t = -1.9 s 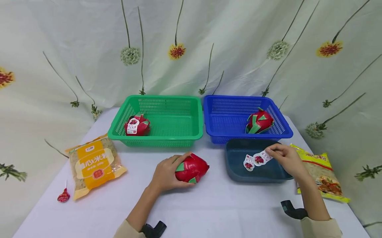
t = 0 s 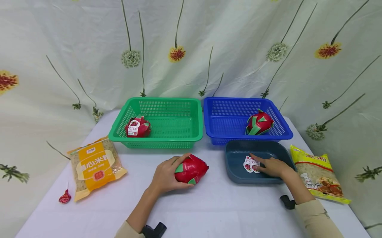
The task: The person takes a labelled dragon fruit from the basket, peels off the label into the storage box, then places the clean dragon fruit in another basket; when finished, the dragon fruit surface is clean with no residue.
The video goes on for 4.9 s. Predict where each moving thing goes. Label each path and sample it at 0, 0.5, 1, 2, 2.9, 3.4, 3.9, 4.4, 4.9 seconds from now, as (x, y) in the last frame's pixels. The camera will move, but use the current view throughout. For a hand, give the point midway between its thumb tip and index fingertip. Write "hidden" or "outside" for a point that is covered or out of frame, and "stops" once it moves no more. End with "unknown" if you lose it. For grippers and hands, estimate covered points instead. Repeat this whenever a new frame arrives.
red dragon fruit: (191, 170) (191, 170) (191, 169) (189, 167) (224, 126) (239, 109) (234, 117) (231, 121) (234, 122)
right hand: (245, 162) (248, 158) (277, 118) (271, 128) stops

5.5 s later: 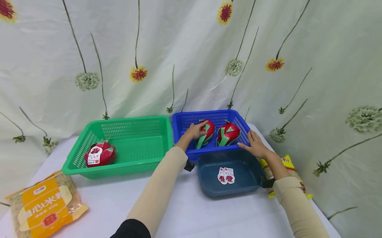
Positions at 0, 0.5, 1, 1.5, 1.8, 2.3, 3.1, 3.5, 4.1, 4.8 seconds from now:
red dragon fruit: (101, 155) (101, 155) (101, 155) (101, 155) (101, 155) (101, 155) (99, 154) (103, 153) (132, 149) (135, 146)
white and red fruit label: (94, 155) (94, 155) (94, 155) (94, 155) (94, 155) (94, 155) (93, 155) (98, 154) (130, 149) (139, 139)
left hand: (199, 126) (176, 122) (75, 155) (67, 164) (68, 166) (77, 169) (77, 170) (78, 169) stops
right hand: (236, 137) (236, 138) (235, 139) (199, 158) (144, 156) (100, 133) (85, 150) (90, 150) (118, 146) (132, 140)

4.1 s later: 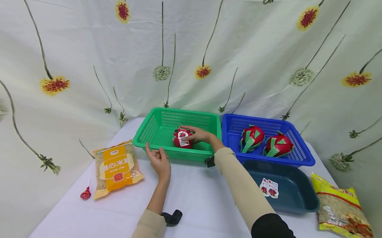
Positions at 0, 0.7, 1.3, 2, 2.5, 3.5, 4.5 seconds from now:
red dragon fruit: (184, 139) (186, 136) (186, 136) (192, 123) (218, 156) (206, 188) (205, 185)
white and red fruit label: (183, 138) (192, 131) (191, 131) (196, 120) (228, 157) (214, 186) (211, 184)
left hand: (147, 145) (147, 144) (147, 144) (147, 144) (148, 143) (147, 142) (197, 181)
right hand: (174, 133) (185, 131) (182, 131) (189, 120) (218, 156) (208, 187) (211, 186)

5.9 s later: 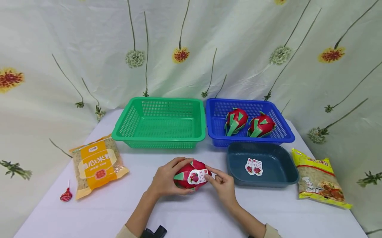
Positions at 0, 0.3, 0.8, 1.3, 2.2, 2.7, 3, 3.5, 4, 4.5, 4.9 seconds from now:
white and red fruit label: (198, 177) (199, 177) (197, 176) (200, 175) (199, 175) (198, 175) (231, 161) (269, 163) (261, 169) stops
right hand: (198, 172) (200, 172) (198, 175) (200, 171) (199, 172) (200, 176) (235, 161) (264, 154) (251, 162) (249, 164) (248, 166)

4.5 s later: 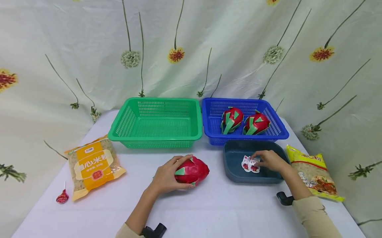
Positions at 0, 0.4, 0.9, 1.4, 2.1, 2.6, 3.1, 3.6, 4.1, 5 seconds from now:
red dragon fruit: (192, 171) (192, 171) (192, 171) (192, 171) (192, 172) (192, 172) (192, 172) (192, 172) (194, 169) (250, 119)
right hand: (245, 162) (244, 163) (243, 163) (244, 162) (251, 156) (272, 125) (275, 129) (271, 130) stops

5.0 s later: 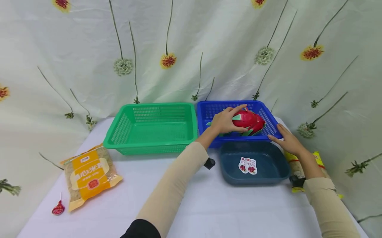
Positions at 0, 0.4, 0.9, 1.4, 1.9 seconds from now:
red dragon fruit: (244, 120) (240, 126) stops
left hand: (238, 117) (235, 123) (234, 123) stops

